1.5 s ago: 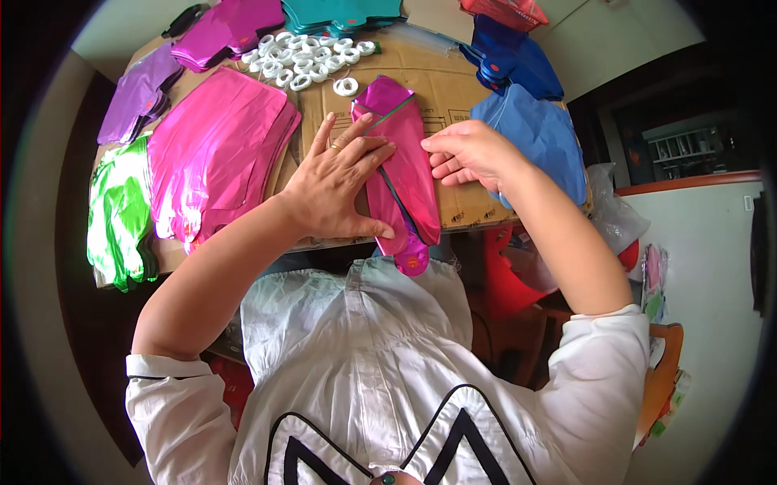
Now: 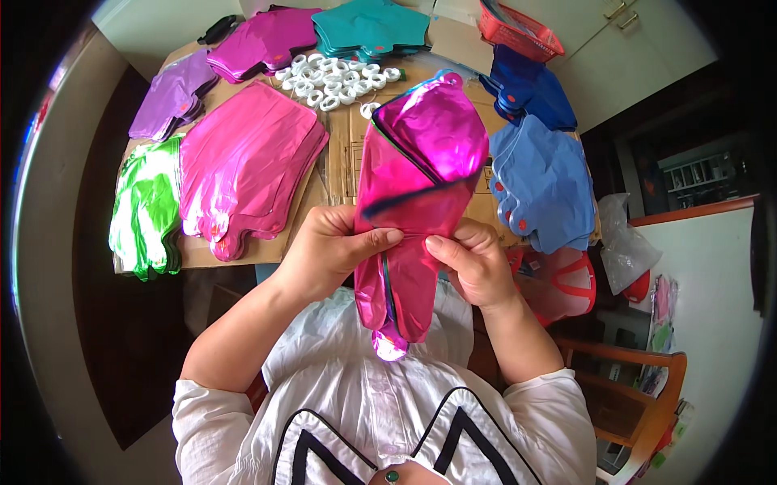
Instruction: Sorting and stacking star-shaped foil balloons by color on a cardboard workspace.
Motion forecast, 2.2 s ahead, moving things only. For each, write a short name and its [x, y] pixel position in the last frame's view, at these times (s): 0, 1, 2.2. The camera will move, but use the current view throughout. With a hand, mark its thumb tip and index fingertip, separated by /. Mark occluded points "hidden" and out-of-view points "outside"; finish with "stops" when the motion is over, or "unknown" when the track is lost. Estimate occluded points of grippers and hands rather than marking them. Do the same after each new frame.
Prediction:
folded pink foil balloon bundle: [410, 216] [406, 275] [400, 255]
left hand: [396, 232]/[406, 223] [398, 264]/[412, 241] [382, 256]/[390, 263]
right hand: [431, 236]/[416, 234] [454, 240]/[447, 206] [427, 266]/[426, 277]

